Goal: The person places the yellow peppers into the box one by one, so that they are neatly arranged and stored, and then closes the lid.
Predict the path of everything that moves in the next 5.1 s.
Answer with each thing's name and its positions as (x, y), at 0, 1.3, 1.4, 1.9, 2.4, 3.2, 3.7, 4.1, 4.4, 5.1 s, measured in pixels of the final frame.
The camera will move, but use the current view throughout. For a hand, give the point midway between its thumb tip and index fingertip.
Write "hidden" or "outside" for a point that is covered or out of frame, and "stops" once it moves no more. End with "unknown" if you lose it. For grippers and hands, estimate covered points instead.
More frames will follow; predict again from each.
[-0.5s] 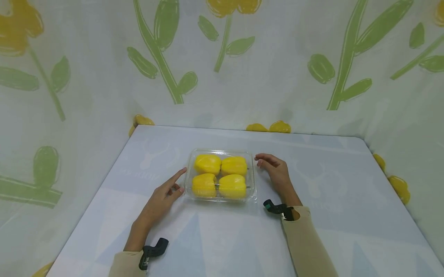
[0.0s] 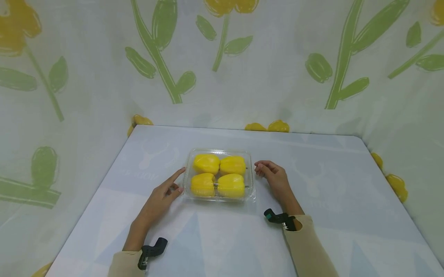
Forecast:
right hand: (256, 165) (255, 189) (255, 190) (252, 196) (250, 199) (250, 200) (250, 197) (253, 183) stops

